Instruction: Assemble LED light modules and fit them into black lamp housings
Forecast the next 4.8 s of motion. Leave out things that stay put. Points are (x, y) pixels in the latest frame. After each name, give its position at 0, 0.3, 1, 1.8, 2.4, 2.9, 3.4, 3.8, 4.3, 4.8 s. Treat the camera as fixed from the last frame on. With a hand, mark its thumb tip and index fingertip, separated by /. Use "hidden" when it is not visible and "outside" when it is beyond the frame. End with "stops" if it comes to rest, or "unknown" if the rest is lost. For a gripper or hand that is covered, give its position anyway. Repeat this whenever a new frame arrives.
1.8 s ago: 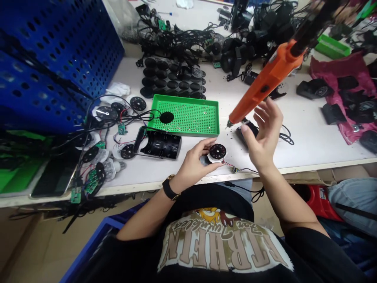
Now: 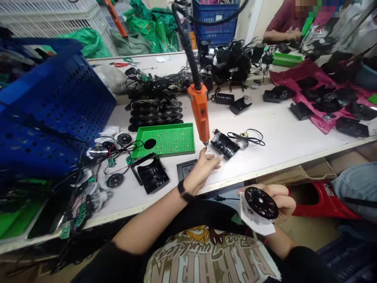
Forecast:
LED module with black disc and wired circuit board: (258, 209) (237, 198) (201, 179) (192, 180) (192, 180) (192, 179) (191, 180) (192, 181) (192, 182) (184, 185)
black lamp housing half with lens: (224, 145) (222, 144) (203, 186) (195, 185) (194, 185) (194, 184) (194, 185) (195, 185) (194, 186) (185, 175)
left hand: (220, 157)/(209, 148) (223, 149)/(216, 144) (192, 168)/(199, 165) (180, 165)/(194, 172) (180, 165)/(197, 166) (181, 165)/(197, 165) (186, 166)/(193, 168) (185, 166)/(194, 168) (185, 166)/(192, 167) (186, 182)/(175, 157)

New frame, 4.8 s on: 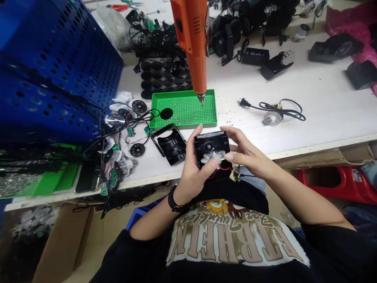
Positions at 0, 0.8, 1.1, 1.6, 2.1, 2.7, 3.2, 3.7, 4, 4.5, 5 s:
LED module with black disc and wired circuit board: (213, 159) (202, 146) (195, 143) (196, 144) (197, 141) (200, 140) (197, 140) (197, 139) (197, 140) (199, 140) (202, 143)
black lamp housing half with lens: (212, 149) (198, 143) (194, 140) (191, 141) (197, 140) (200, 138) (196, 140) (196, 139) (195, 139) (196, 139) (199, 141)
left hand: (218, 156)/(201, 127) (203, 140)/(187, 123) (181, 127)/(180, 118) (175, 133)/(172, 122) (186, 136)/(185, 119) (198, 147)/(186, 118) (196, 149)/(182, 118) (191, 147)/(185, 118) (189, 150)/(185, 119) (200, 150)/(185, 119) (205, 151)/(180, 121)
right hand: (222, 156)/(218, 132) (221, 163)/(217, 131) (229, 166)/(217, 159) (209, 152)/(209, 140) (227, 133)/(231, 134) (233, 139)/(219, 115) (224, 146)/(214, 146) (219, 144)/(209, 147) (218, 146)/(209, 151) (219, 148)/(211, 152) (213, 151)/(211, 157)

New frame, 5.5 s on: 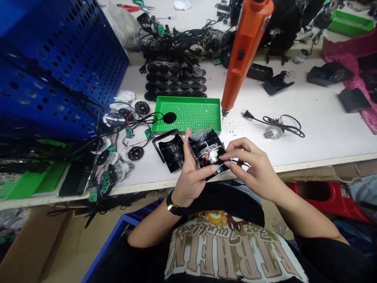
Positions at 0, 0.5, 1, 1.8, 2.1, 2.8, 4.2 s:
LED module with black disc and wired circuit board: (211, 154) (207, 157) (202, 154) (205, 153) (204, 154) (213, 159) (199, 154)
black lamp housing half with lens: (208, 152) (204, 154) (197, 152) (200, 150) (201, 151) (211, 154) (199, 154)
left hand: (220, 165)/(189, 129) (221, 165)/(179, 134) (220, 161)/(164, 135) (222, 160)/(174, 130) (215, 164)/(183, 129) (220, 169)/(198, 131) (203, 163)/(192, 138)
right hand: (229, 162)/(222, 158) (230, 163)/(222, 158) (226, 166)/(219, 155) (232, 162)/(221, 157) (227, 170)/(216, 163) (223, 173)/(213, 152) (282, 99)/(283, 95)

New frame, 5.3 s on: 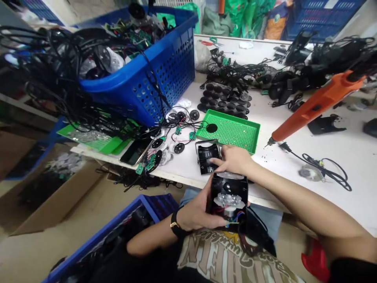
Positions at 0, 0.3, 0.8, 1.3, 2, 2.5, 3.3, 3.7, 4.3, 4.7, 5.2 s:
LED module with black disc and wired circuit board: (229, 203) (212, 193) (256, 181) hidden hidden hidden hidden hidden hidden hidden hidden
black lamp housing half with lens: (229, 200) (211, 192) (255, 178) (243, 168) (240, 170) (239, 172) (241, 172) (235, 163) (240, 167) (238, 171) (240, 177)
black lamp housing half with bracket: (209, 156) (217, 152) (279, 166) (268, 165) (252, 165) (248, 165) (253, 167) (248, 160) (256, 164) (255, 168) (258, 174)
left hand: (229, 227)/(223, 165) (214, 214)/(204, 162) (261, 195)/(248, 152) (232, 162)/(233, 145) (245, 180)/(233, 148) (259, 180)/(239, 150) (255, 174)/(235, 150) (233, 147)/(238, 147) (240, 158)/(237, 149) (243, 174)/(241, 157) (243, 188)/(242, 169)
right hand: (214, 158)/(222, 157) (225, 155)/(230, 158) (286, 174)/(270, 165) (254, 188)/(294, 163) (248, 190)/(278, 165) (248, 190)/(273, 163) (242, 189)/(264, 159) (255, 184)/(264, 174) (245, 188)/(257, 164) (240, 195)/(256, 164) (253, 197)/(254, 177)

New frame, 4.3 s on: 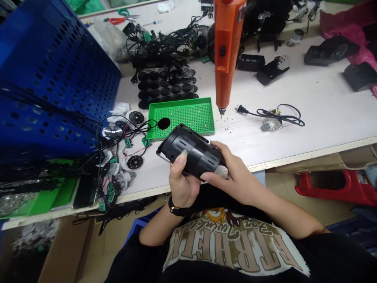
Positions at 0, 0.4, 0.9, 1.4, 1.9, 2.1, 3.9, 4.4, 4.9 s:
black lamp housing half with lens: (190, 158) (190, 163) (194, 167) (209, 175) (204, 153) (199, 147) (214, 210) (210, 204) (190, 165)
black lamp housing half with bracket: (192, 152) (192, 157) (196, 162) (209, 169) (205, 151) (199, 144) (219, 209) (213, 203) (192, 162)
left hand: (182, 150)/(184, 139) (191, 166)/(192, 145) (198, 178)/(199, 156) (227, 188)/(218, 159) (195, 143)/(201, 139) (185, 127)/(201, 126) (195, 199)/(210, 183) unknown
right hand: (202, 177)/(209, 145) (202, 185)/(207, 146) (207, 185)/(210, 159) (213, 181)/(206, 153) (213, 137)/(207, 137) (213, 137)/(206, 137) (241, 164)/(211, 178) (221, 154)/(210, 174) (201, 148)/(200, 149)

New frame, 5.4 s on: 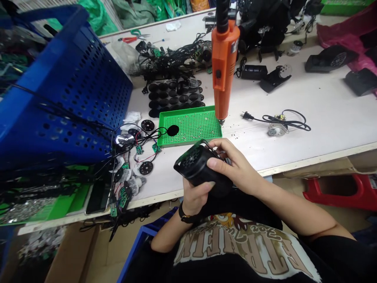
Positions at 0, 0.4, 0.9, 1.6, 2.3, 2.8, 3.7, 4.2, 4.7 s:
black lamp housing half with lens: (202, 171) (205, 180) (218, 165) (231, 154) (224, 159) (206, 167) (215, 175) (214, 179) (217, 179)
black lamp housing half with bracket: (203, 167) (205, 177) (218, 164) (230, 153) (225, 159) (206, 166) (214, 174) (213, 177) (217, 176)
left hand: (209, 182)/(204, 161) (229, 197)/(203, 167) (232, 172)/(208, 146) (236, 181)/(207, 152) (224, 170)/(219, 157) (193, 150)/(214, 157) (204, 150)/(215, 152) (203, 153)/(213, 153) (208, 154)/(218, 160)
right hand: (202, 164)/(206, 150) (197, 187)/(202, 169) (223, 135)/(215, 138) (261, 141)/(230, 130) (212, 154)/(220, 149) (221, 185)/(194, 155) (241, 185)/(199, 176) (232, 188)/(205, 179) (237, 204)/(205, 180)

